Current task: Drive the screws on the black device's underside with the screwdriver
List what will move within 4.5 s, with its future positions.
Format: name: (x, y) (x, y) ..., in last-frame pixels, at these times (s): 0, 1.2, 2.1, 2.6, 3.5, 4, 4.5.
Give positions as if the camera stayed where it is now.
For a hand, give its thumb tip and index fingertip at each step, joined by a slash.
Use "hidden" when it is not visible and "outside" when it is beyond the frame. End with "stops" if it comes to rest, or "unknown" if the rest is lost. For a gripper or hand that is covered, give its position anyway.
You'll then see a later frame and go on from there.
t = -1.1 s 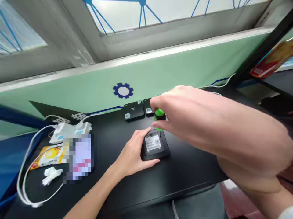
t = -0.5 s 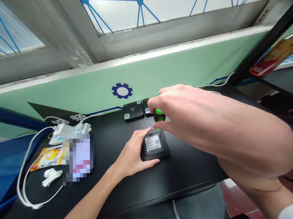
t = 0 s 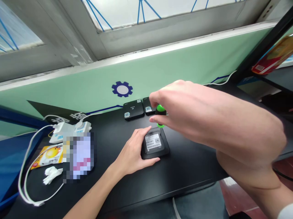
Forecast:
right hand: (164, 115)/(164, 116) (179, 116)/(161, 118) (173, 119)/(162, 124) (165, 120)/(159, 122) (180, 96)/(162, 120) (179, 74)/(164, 121) (170, 89)/(160, 116)

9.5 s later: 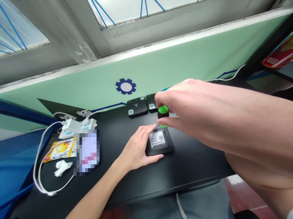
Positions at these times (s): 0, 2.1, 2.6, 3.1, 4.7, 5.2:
right hand: (204, 98)/(171, 116) (190, 89)/(168, 117) unknown

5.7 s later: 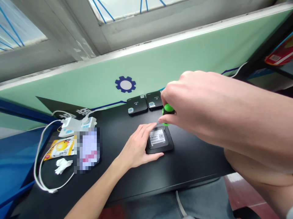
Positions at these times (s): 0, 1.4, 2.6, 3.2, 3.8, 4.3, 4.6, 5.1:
green and black screwdriver: (168, 113) hidden (142, 120) hidden hidden (130, 111) (133, 121) (133, 108)
left hand: (162, 153)/(158, 126) (158, 154)/(153, 122) (163, 157)/(157, 126) (163, 157)/(157, 128) (163, 157)/(157, 134) (164, 156)/(157, 129) (164, 156)/(156, 126) (162, 150)/(155, 125)

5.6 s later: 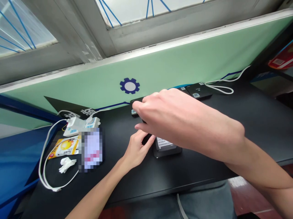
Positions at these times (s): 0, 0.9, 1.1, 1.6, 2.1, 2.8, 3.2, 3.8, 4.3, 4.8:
left hand: (154, 135)/(157, 133) (152, 132)/(155, 133) (153, 131)/(156, 131) (153, 131)/(156, 134) (153, 132)/(156, 133) (155, 131)/(156, 133) (154, 132)/(157, 132) (165, 158)/(158, 123) (165, 158)/(158, 120) (165, 158)/(159, 122)
right hand: (151, 122)/(154, 128) (150, 121)/(150, 128) (155, 121)/(150, 132) (148, 121)/(150, 126) (157, 117)/(158, 131) (161, 119)/(155, 129) (160, 117)/(152, 127) (141, 123)/(153, 124) (155, 119)/(154, 127) (141, 126)/(151, 124)

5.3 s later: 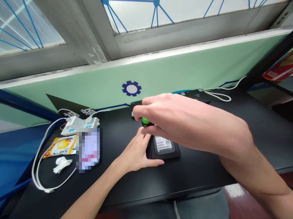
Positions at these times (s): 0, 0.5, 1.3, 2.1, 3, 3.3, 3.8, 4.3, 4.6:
right hand: (146, 128)/(152, 129) (149, 127)/(145, 125) (153, 120)/(151, 127) (150, 122)/(152, 123) (157, 120)/(153, 130) (152, 125)/(153, 128) (151, 119)/(153, 124) (150, 124)/(151, 129) (141, 124)/(149, 123)

